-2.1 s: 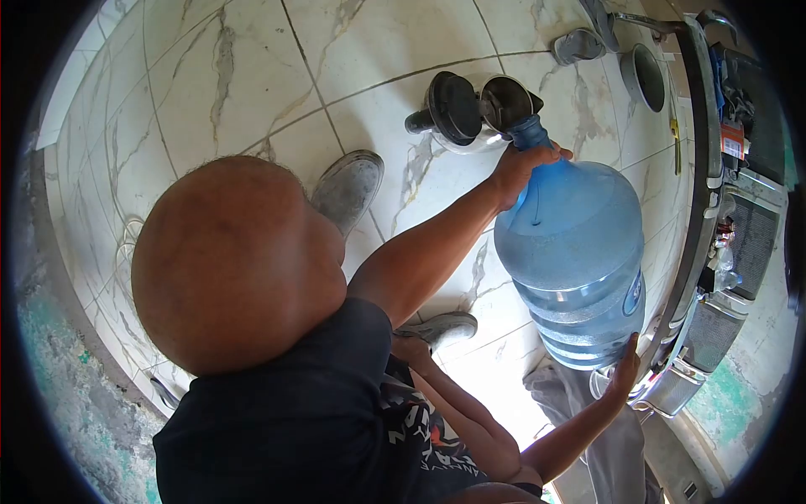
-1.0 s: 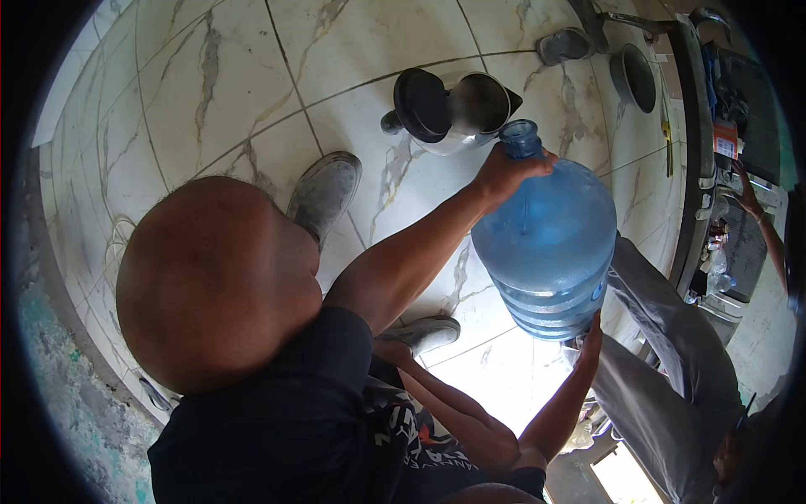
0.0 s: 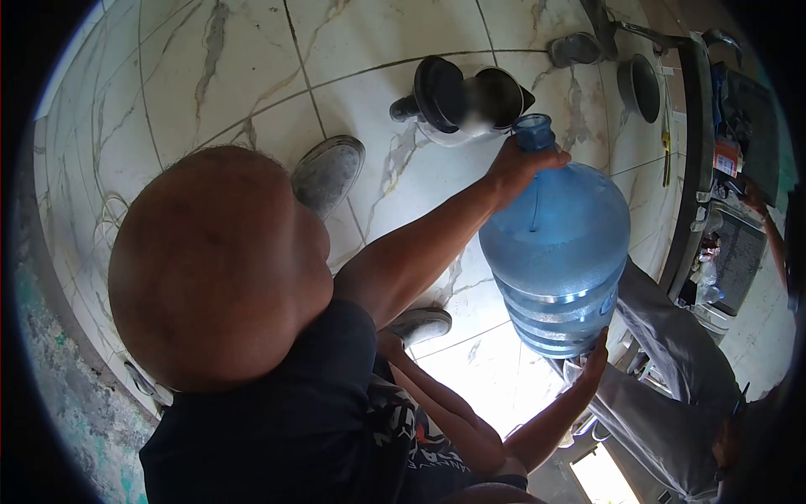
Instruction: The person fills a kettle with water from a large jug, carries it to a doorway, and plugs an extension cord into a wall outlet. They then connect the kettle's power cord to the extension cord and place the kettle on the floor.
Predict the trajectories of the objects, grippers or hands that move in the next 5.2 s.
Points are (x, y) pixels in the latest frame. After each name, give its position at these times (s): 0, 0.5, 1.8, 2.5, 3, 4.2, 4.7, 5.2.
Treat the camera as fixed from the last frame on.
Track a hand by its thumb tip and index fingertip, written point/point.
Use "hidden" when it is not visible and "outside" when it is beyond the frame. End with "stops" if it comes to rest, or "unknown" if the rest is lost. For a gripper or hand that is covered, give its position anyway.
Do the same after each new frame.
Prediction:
large blue water jug: (555, 246) (555, 250) (550, 237) (610, 332) (589, 357) (592, 373) (592, 373) (587, 356)
clear plastic cup: hidden hidden hidden (659, 397) (644, 424) (632, 432) stops
left hand: (562, 162)/(560, 154) (549, 152)/(551, 149) (565, 158)/(561, 146) (623, 373)/(645, 345) (593, 409)/(614, 393) unknown
right hand: (607, 326)/(594, 327) (615, 339)/(600, 341) (590, 318)/(579, 315) (687, 394)/(693, 383) (656, 426)/(662, 411) (629, 487)/(627, 495) (633, 497)/(633, 499) (551, 385)/(587, 398)

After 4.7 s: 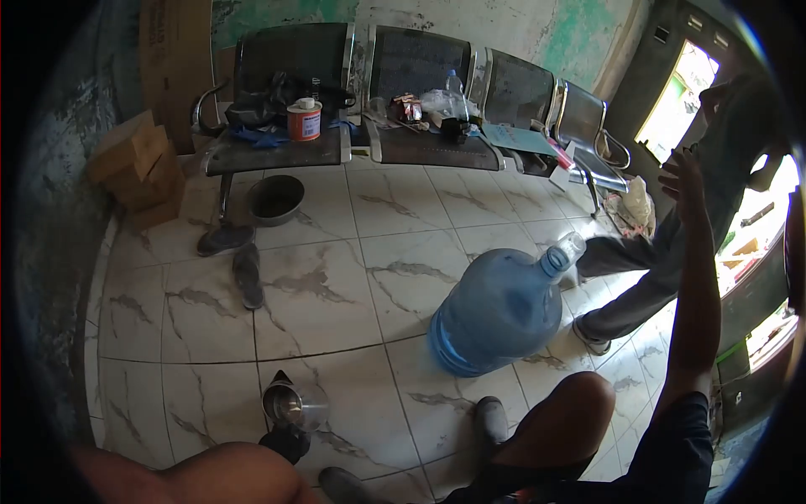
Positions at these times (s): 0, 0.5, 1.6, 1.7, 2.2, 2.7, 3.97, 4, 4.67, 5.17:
large blue water jug: (499, 310) (493, 307) (497, 306) (497, 302) (465, 234) stops
steel electric kettle: (295, 407) (295, 407) (295, 407) (295, 407) (295, 407) (295, 407) (284, 430) (280, 445) hidden hidden
clear plastic cup: (568, 248) (568, 248) (579, 264) (575, 254) (505, 162) (497, 158) (497, 158) (497, 158) hidden hidden
right hand: (669, 161)/(672, 152) (525, 338)/(551, 275) (552, 297)/(549, 287) (550, 290)/(548, 280) (510, 229)/(526, 222) (478, 278)/(488, 255) (466, 338)/(438, 304) (482, 339)/(452, 304) unknown

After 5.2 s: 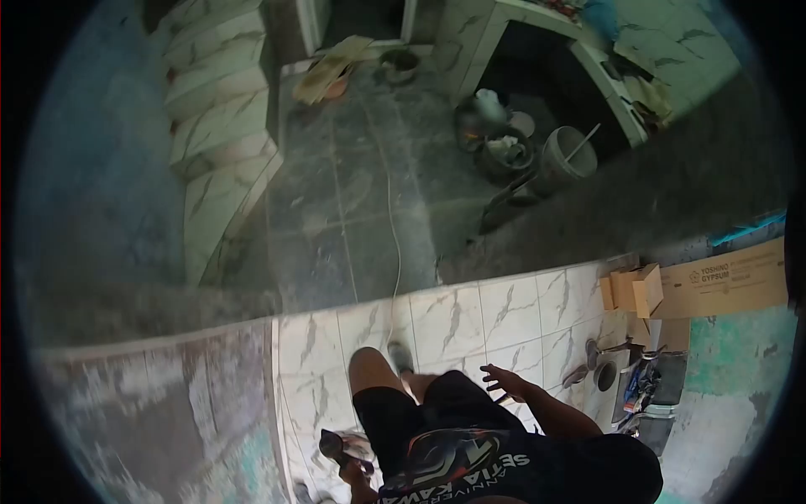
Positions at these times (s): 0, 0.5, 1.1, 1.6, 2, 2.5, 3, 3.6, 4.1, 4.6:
steel electric kettle: (346, 449) (261, 256) (278, 149) (305, 119) (326, 60) (345, 74) (367, 90) (307, 109) (330, 116) (347, 122)
left hand: (356, 458)/(357, 460) (258, 277)/(257, 279) (268, 159)/(268, 163) (294, 138)/(293, 143) (311, 67)/(309, 70) (332, 69)/(327, 73) (342, 92)/(338, 94) (191, 191)/(198, 191) (118, 226)/(129, 227) (312, 111)/(311, 109)
right hand: (489, 365)/(483, 369) (451, 319)/(444, 328) (447, 261)/(430, 276) (475, 158)/(468, 181) (402, 144)/(397, 158) (335, 166)/(329, 177) (117, 44)/(189, 20) unknown

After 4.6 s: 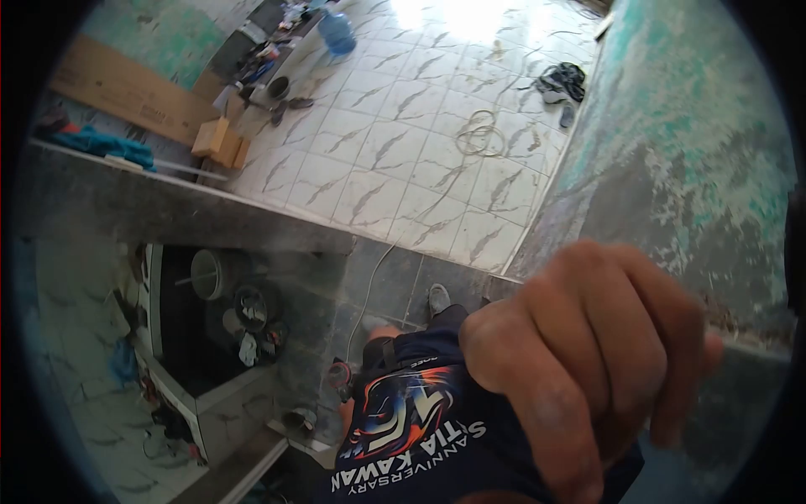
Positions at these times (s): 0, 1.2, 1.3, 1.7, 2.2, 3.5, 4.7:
steel electric kettle: (340, 378) (336, 177) (345, 155) (386, 73) outside outside outside
left hand: (357, 398)/(359, 402) (346, 194)/(343, 200) (353, 169)/(351, 176) (388, 81)/(384, 90) outside/(433, 1) outside outside
right hand: (730, 321)/(665, 412) (465, 144)/(468, 158) (476, 124)/(474, 138) (487, 24)/(486, 30) (518, 37)/(517, 47) outside outside

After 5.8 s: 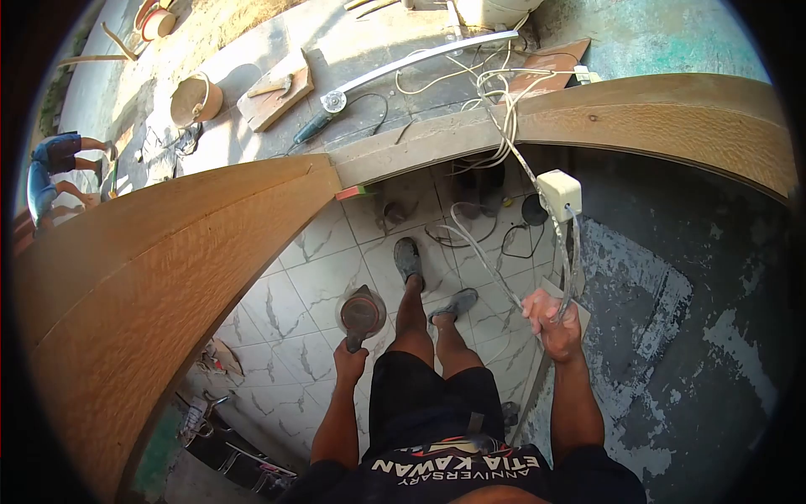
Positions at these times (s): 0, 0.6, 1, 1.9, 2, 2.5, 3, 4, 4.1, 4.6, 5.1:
steel electric kettle: (363, 314) (362, 286) (354, 257) (365, 254) stops
grey extension cord with white socket box: (560, 233) (471, 341) (492, 326) (460, 326) (460, 329) (470, 338) (458, 304) (509, 309) (498, 328) (608, 359) (572, 354)
left hand: (364, 350)/(358, 343) (367, 315)/(362, 310) (363, 279)/(358, 277) (381, 288)/(379, 291) (411, 270)/(414, 272) (463, 251)/(469, 258) (410, 359)/(412, 359) (432, 337)/(442, 321) (429, 283)/(428, 246) (571, 338)/(553, 330) (590, 358)/(579, 360)
right hand: (549, 313)/(542, 327) (485, 374)/(489, 386) (497, 350)/(504, 366) (471, 366)/(480, 371) (467, 373)/(478, 378) (477, 374)/(483, 382) (487, 329)/(474, 340) (513, 385)/(490, 370) (514, 409)/(492, 400) (589, 391)/(601, 369) (568, 353)/(557, 346)

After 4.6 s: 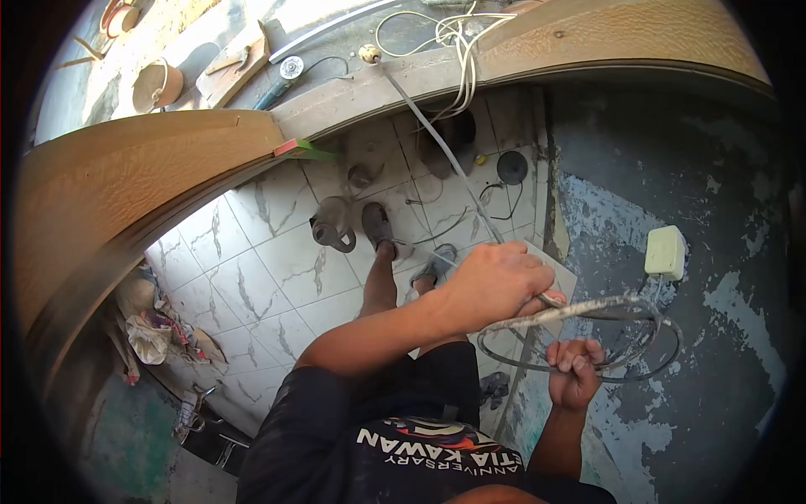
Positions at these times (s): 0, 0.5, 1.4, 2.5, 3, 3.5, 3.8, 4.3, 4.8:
steel electric kettle: (332, 223) (332, 223) (332, 223) (379, 383) (426, 468) (448, 493) (457, 484) (454, 491) (445, 502)
grey extension cord with white socket box: (602, 325) (558, 320) (452, 197) (454, 334) (394, 479) (407, 499) outside outside outside
round black kettle base with power cord: (511, 168) (511, 168) (511, 168) hidden hidden hidden hidden hidden outside
left hand: (553, 299)/(529, 288) (579, 325)/(566, 327) (346, 256)/(328, 262) (399, 399)/(396, 396) (434, 474)/(436, 469) (455, 497)/(459, 494) (460, 488)/(465, 485) (455, 495)/(455, 494) outside
right hand: (580, 366)/(594, 339) (553, 319)/(541, 312) (483, 195)/(489, 192) (490, 345)/(489, 342) (412, 481)/(410, 478) (406, 500)/(406, 499) outside outside outside

